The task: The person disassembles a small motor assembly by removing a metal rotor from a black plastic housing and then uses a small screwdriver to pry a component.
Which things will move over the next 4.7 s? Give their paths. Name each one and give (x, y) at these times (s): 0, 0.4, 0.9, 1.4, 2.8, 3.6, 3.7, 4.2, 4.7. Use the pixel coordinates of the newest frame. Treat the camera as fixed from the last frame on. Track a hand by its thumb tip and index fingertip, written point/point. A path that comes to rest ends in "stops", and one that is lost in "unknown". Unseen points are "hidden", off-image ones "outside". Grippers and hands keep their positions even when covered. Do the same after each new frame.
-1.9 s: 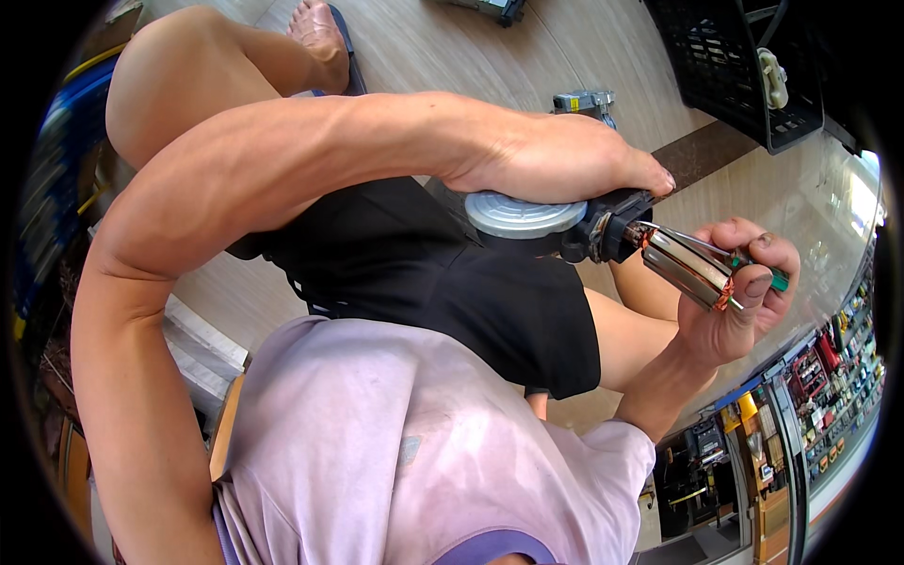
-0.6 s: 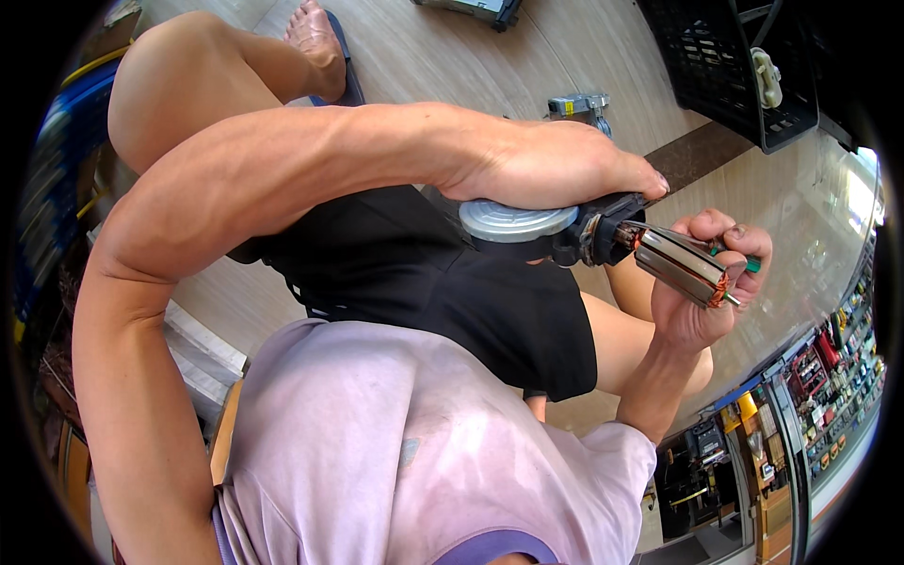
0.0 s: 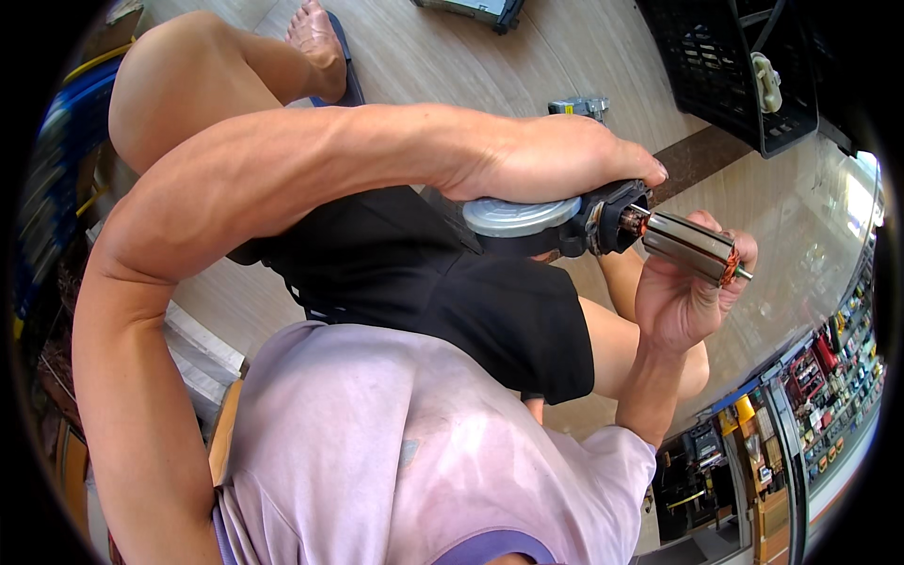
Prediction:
black motor assembly with metal rotor: (600, 222) (597, 230) (611, 224) (604, 201) (590, 181) (585, 180) (584, 180) (583, 178) (579, 191)
small green-handled screwdriver: (732, 270) (734, 267) (732, 262) (729, 257) (695, 215) (691, 212) (690, 212) (689, 212) (690, 224)
left hand: (651, 179)/(625, 216) (658, 182)/(625, 220) (683, 176)/(644, 209) (657, 137)/(626, 206) (740, 175)/(675, 216) (726, 170)/(691, 172) (721, 176)/(685, 177) (719, 165)/(677, 187) (711, 165)/(672, 195)
right hand: (727, 289)/(727, 243) (711, 294)/(722, 244) (709, 282)/(735, 251) (723, 258)/(722, 236) (710, 227)/(706, 203) (704, 221)/(701, 199) (702, 220)/(699, 200) (702, 220)/(700, 200) (701, 232)/(703, 209)

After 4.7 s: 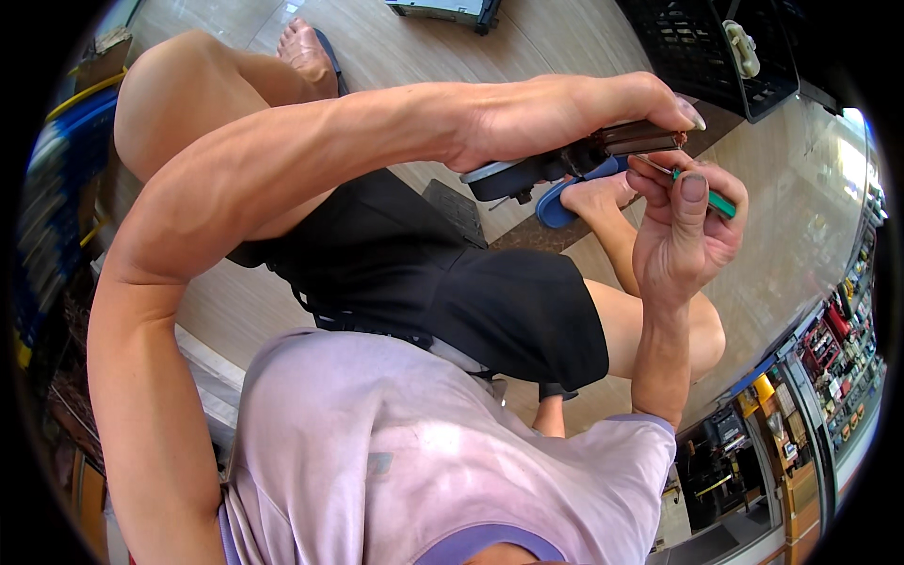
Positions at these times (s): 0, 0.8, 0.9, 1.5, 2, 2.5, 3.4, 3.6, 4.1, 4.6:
black motor assembly with metal rotor: (569, 158) (578, 177) (581, 178) (578, 177) (582, 172) (568, 186) (568, 173) (560, 181) (561, 176) (576, 167)
small green-handled screwdriver: (682, 179) (715, 197) (707, 189) (704, 192) (712, 202) (724, 213) (704, 220) (697, 217) (724, 229) (708, 220)
left hand: (688, 111)/(660, 153) (698, 122)/(657, 181) (698, 118)/(657, 181) (687, 110)/(659, 181) (705, 109)/(698, 165) (670, 127)/(670, 174) (680, 118)/(660, 178) (675, 128)/(654, 184) (667, 106)/(651, 177) (690, 108)/(659, 178)
right hand: (694, 184)/(692, 165) (734, 211)/(721, 174) (734, 204)/(720, 168) (723, 207)/(715, 171) (730, 228)/(725, 185) (765, 253)/(752, 184) (716, 256)/(731, 208) (712, 249)/(726, 200) (743, 275)/(749, 211) (719, 256)/(737, 208)

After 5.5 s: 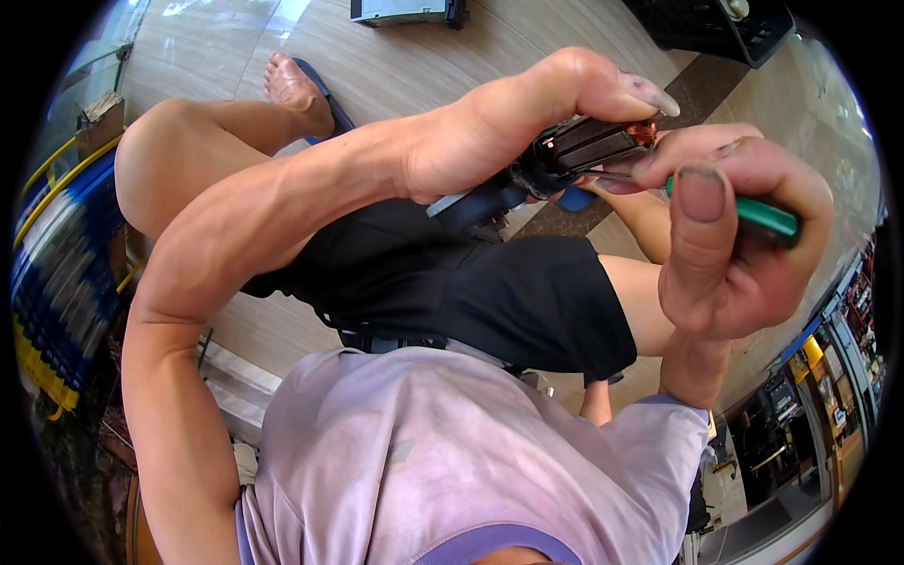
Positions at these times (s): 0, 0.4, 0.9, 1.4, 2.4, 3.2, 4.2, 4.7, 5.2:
black motor assembly with metal rotor: (534, 171) (525, 167) (521, 143) (550, 113) (601, 91) (587, 57) (567, 86) (592, 82) (604, 67)
small green-handled screwdriver: (681, 189) (737, 169) (750, 138) (722, 155) (770, 168) (765, 158) (756, 151) (771, 168) (778, 161)
left hand: (651, 69)/(622, 168) (616, 55)/(629, 132) (597, 55)/(601, 99) (562, 17)/(584, 44) outside/(519, 32) (546, 93)/outside (538, 11)/(561, 88) (563, 44)/(573, 29) outside
right hand: (693, 181)/(720, 147) (782, 172)/(758, 120) (688, 121)/(690, 57) (621, 119)/(639, 58) (710, 90)/(711, 71) (695, 78)/(704, 54) (682, 79)/(685, 52) (711, 94)/(710, 64) (725, 86)/(719, 71)

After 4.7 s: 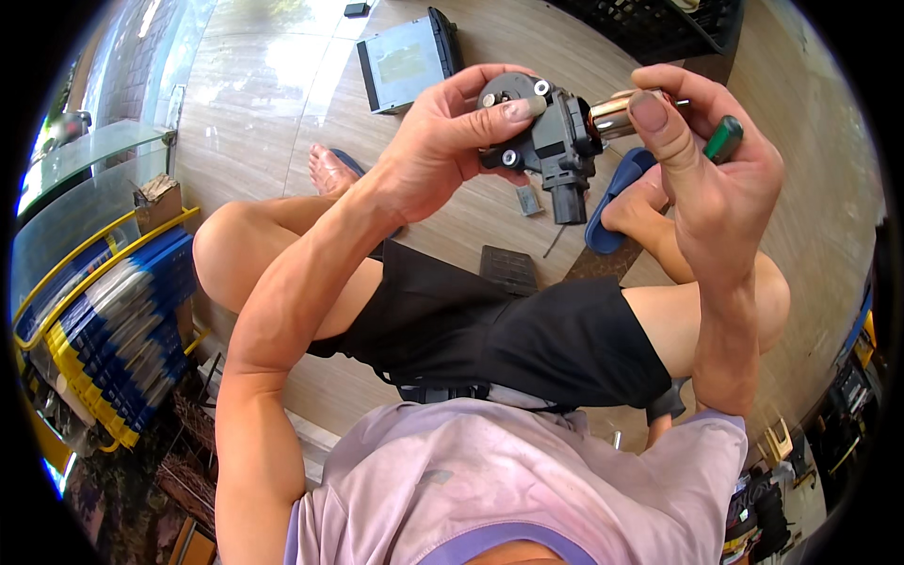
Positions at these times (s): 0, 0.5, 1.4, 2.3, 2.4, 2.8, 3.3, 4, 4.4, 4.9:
black motor assembly with metal rotor: (551, 130) (552, 115) (554, 128) (537, 104) (534, 100) (512, 91) (471, 90) (465, 96) (462, 105) (483, 110)
small green-handled screwdriver: (720, 143) (726, 132) (711, 113) (675, 117) (676, 116) (664, 128) (624, 134) (614, 120) (607, 134) (615, 158)
left hand: (519, 107)/(536, 85) (456, 71)/(513, 49) (437, 49)/(519, 67) (417, 40)/(503, 44) (415, 36)/(496, 49) (387, 12)/(482, 39) (377, 24)/(489, 15) (372, 31)/(460, 15) (384, 37)/(459, 29) (424, 30)/(478, 49)
right hand: (637, 102)/(640, 72) (649, 88)/(652, 75) (648, 73)/(642, 79) (645, 78)/(610, 89) (647, 82)/(611, 92) (634, 96)/(600, 107) (567, 116)/(552, 117) (552, 100)/(548, 116) (534, 132)/(548, 127) (528, 155)/(541, 118)

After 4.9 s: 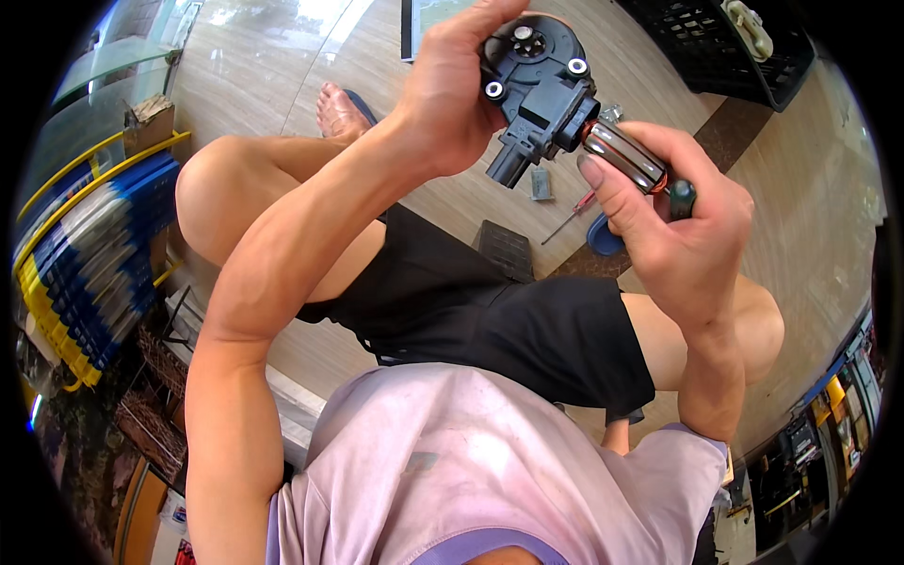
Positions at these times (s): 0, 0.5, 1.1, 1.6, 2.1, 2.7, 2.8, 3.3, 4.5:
black motor assembly with metal rotor: (554, 102) (551, 142) (554, 161) (546, 168) (535, 165) (505, 95) (503, 94) (496, 100) (507, 121)
small green-handled screwdriver: (679, 202) (615, 257) (570, 279) (689, 246) (727, 191) (630, 202) (634, 206) (604, 176) (605, 178)
left hand: outside/(561, 33) (572, 55)/(578, 102) (597, 98)/(593, 141) (588, 79)/(619, 126) (571, 76)/(622, 139) outside outside outside/(586, 6) (544, 6)/(593, 40)
right hand: (594, 168)/(615, 133) (578, 199)/(589, 154) (583, 226)/(552, 182) (632, 187)/(640, 150) (825, 179)/(726, 140) (604, 206)/(626, 170) (608, 199)/(622, 163) (617, 188)/(594, 148) (614, 187)/(587, 151)

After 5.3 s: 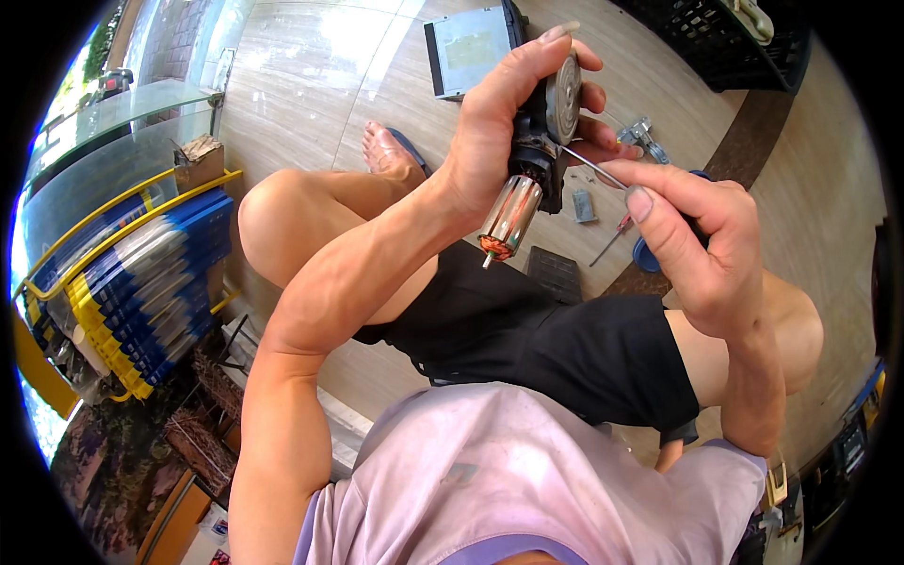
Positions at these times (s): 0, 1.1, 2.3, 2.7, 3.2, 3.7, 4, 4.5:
black motor assembly with metal rotor: (540, 148) (556, 125) (581, 114) (598, 126) (631, 152) (628, 160) (661, 165) (689, 149)
small green-handled screwdriver: (624, 188) (632, 150) (653, 178) (677, 186) (713, 185) (720, 187) (744, 187) (764, 193)
left hand: (545, 35)/(591, 69) (523, 15)/(540, 30) (522, 16)/(552, 26) outside/(611, 52) (586, 54)/(630, 102) (575, 48)/(634, 131) (504, 28)/(666, 149) (513, 35)/(663, 180)
right hand: (637, 199)/(607, 171) (654, 162)/(618, 137) (604, 185)/(619, 182) (631, 203)/(649, 183) (684, 208)/(692, 194) (687, 216)/(696, 202) (731, 211)/(722, 197) (760, 217)/(737, 198)

